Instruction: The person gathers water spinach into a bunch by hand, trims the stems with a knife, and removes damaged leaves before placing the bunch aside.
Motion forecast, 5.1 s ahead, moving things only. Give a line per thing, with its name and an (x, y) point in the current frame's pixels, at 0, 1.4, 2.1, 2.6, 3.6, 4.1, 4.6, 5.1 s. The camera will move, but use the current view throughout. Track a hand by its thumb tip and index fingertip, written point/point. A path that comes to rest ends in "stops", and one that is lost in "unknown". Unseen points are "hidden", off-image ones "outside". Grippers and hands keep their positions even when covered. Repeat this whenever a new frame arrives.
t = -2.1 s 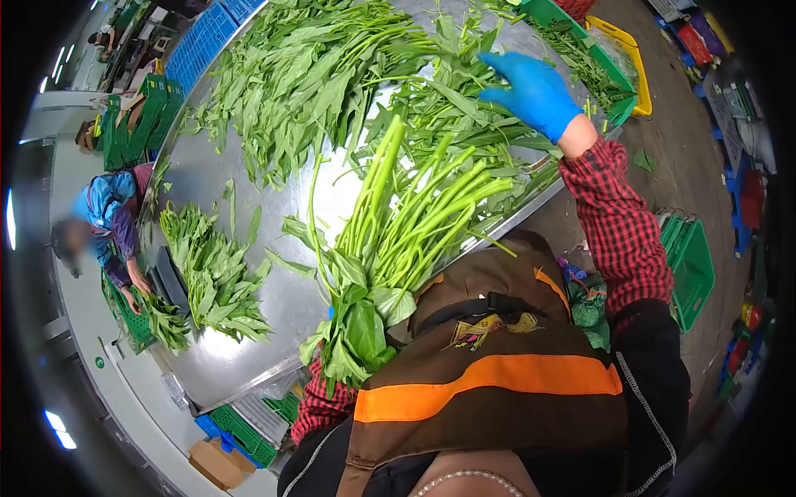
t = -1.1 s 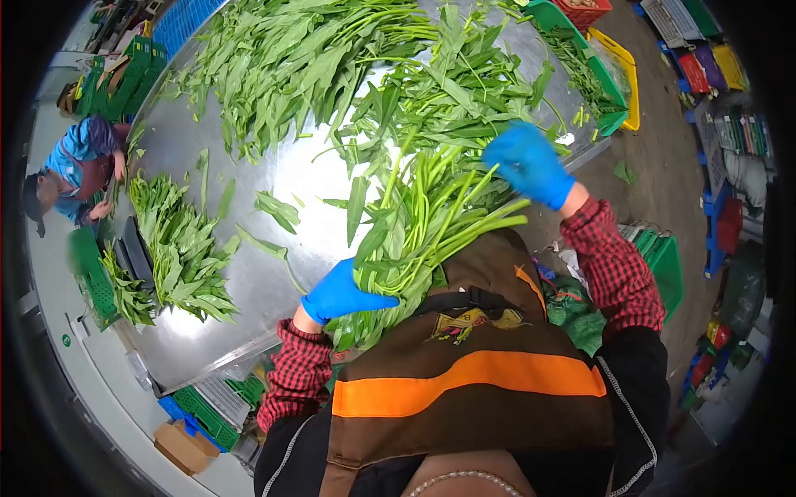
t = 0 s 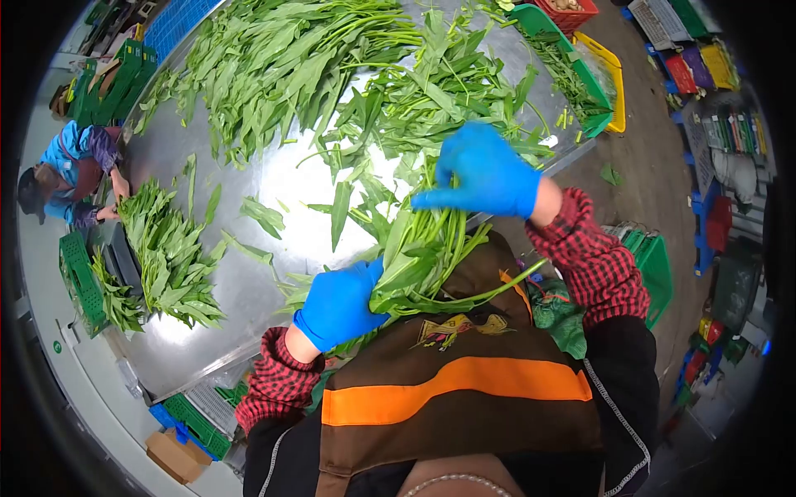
water spinach bunch: (410, 255) (430, 253) (422, 256) (421, 259) (422, 259) stops
left hand: (384, 316)/(385, 262) (392, 313)/(405, 250) (387, 311)/(395, 246) (388, 310)/(401, 245) stops
right hand: (446, 198)/(455, 179) (462, 175)/(465, 182) (472, 235)/(482, 224) (454, 239)/(461, 224) (533, 164)/(534, 164) (454, 229)/(479, 229) (502, 180)/(496, 188) (514, 196)/(517, 184)

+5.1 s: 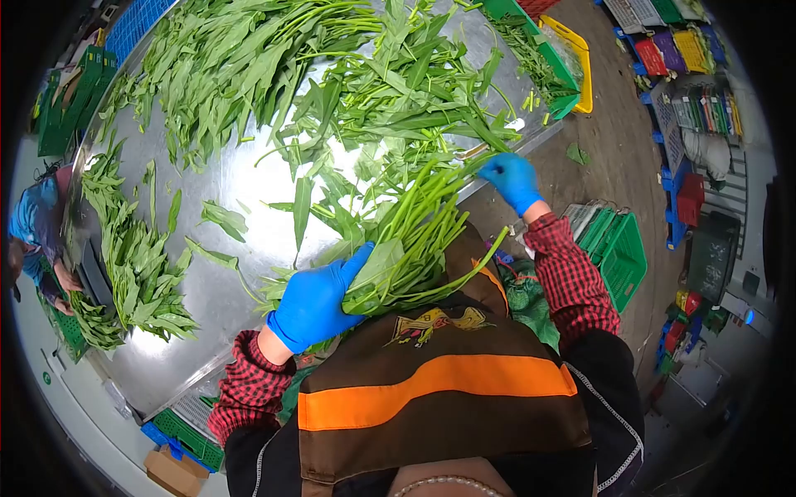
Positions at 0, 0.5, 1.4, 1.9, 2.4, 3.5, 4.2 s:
water spinach bunch: (392, 251) (388, 260) (381, 255) (382, 257) (386, 260) (308, 168) (299, 189)
left hand: (359, 314)/(368, 244) (360, 308)/(378, 253) (351, 297)/(390, 256) (354, 291)/(395, 265) (356, 295)/(401, 271) (301, 276)/(295, 226) (333, 242)/(345, 229)
right hand: (481, 182)/(483, 170) (476, 150)/(483, 146) (506, 125)/(508, 121) (468, 159)/(477, 166) (454, 126)/(460, 114) (350, 243)/(341, 214) (342, 233)/(350, 226)

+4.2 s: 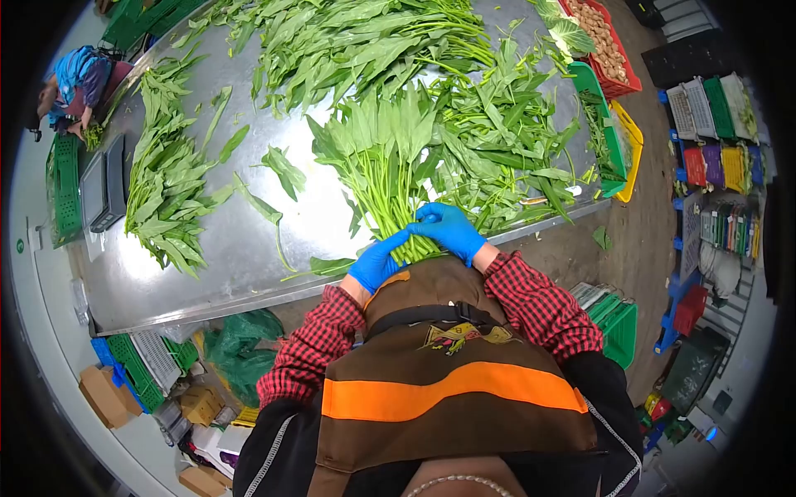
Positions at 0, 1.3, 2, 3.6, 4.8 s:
water spinach bunch: (386, 171) (407, 161) (407, 175) (408, 168) (412, 157)
left hand: (399, 232)/(411, 225) (435, 231)/(416, 209) (388, 203)/(424, 199) (406, 218)/(419, 217) (414, 204)/(417, 197)
right hand: (412, 227)/(418, 224) (412, 221)/(409, 195) (502, 239)/(495, 242) (441, 239)/(428, 225) (428, 220)/(424, 204)

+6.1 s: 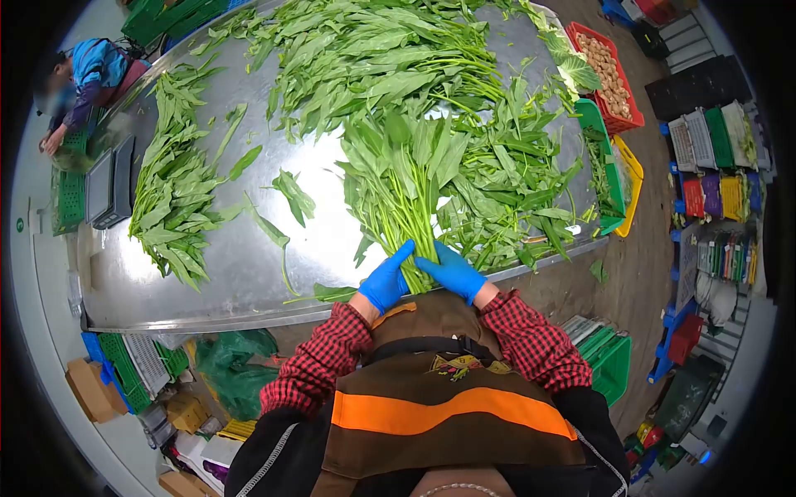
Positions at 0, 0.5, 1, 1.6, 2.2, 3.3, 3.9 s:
water spinach bunch: (400, 193) (394, 187) (418, 227) (377, 195) (342, 179) (174, 215) (174, 169)
left hand: (411, 247)/(425, 243) (409, 246)/(409, 234) (324, 220)/(334, 206) (313, 230)/(309, 222) (303, 234)/(297, 221) (134, 208)/(133, 201) (182, 191)/(181, 176)
right hand: (415, 262)/(417, 245) (449, 233)/(437, 227) (442, 233)/(437, 223) (497, 184)/(477, 182) (464, 173)/(462, 163) (393, 129)/(395, 126) (461, 84)/(468, 36)

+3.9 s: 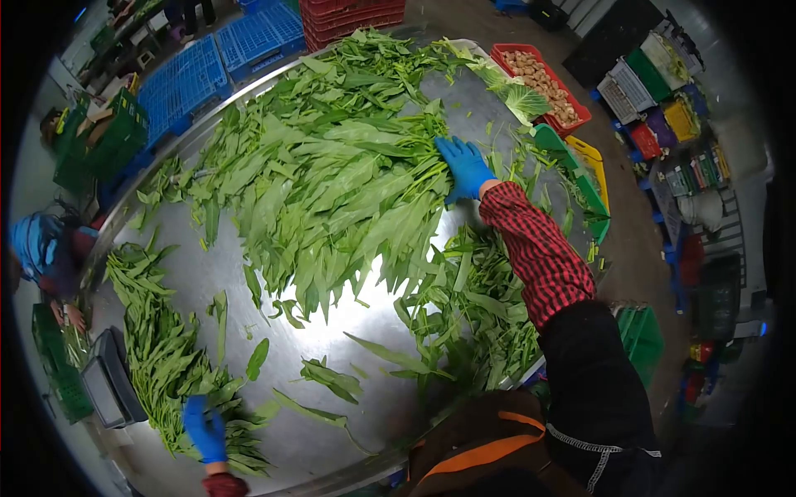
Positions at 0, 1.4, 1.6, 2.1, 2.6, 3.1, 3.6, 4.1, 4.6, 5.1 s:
water spinach bunch: hidden (495, 321) (437, 350) (488, 352) (510, 375) (499, 384) (495, 399) (459, 408) (497, 377) (487, 366)
curved knife: hidden hidden hidden hidden (640, 306) (595, 318) (594, 325) (610, 300) (654, 372) (634, 340)
left hand: (211, 414)/(201, 400) (451, 319)/(466, 283) (438, 354)/(429, 327) (491, 335)/(483, 312) (472, 381)/(487, 323) (460, 407)/(446, 330) (427, 442)/(476, 356) (410, 435)/(417, 355) (507, 360)/(503, 331) (493, 342)/(481, 324)
right hand: (449, 196)/(439, 138) (542, 293)/(523, 294) (567, 311)/(566, 307) (581, 296)/(579, 291) (576, 320)/(566, 313) (533, 322)/(527, 304) (533, 318)/(528, 329) (569, 268)/(566, 270) (566, 336)/(559, 316) (566, 310)/(570, 291)

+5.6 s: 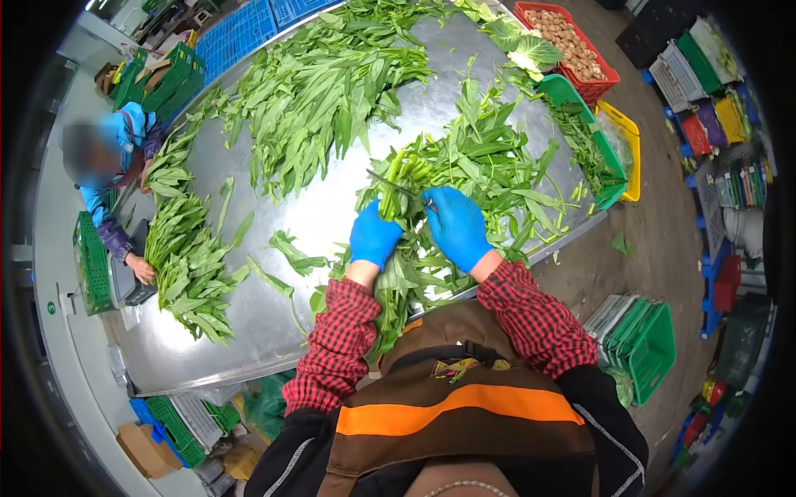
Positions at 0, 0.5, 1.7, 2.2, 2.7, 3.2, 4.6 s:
water spinach bunch: (398, 242) (375, 262) (405, 238) (388, 261) (394, 265) (397, 266) (403, 268)
curved knife: (404, 190) (456, 215) (505, 209) stops
left hand: (395, 218)/(389, 205) (372, 221)/(381, 218) (423, 254)/(425, 247) (390, 298)/(394, 270) (377, 312)/(385, 280) (384, 320)/(391, 277) (385, 325)/(394, 281)
right hand: (431, 210)/(430, 201) (469, 227)/(468, 216) (421, 220)/(410, 219) (425, 243)/(423, 220) (439, 211)/(452, 203) (427, 233)/(441, 228) (451, 222)/(453, 219)

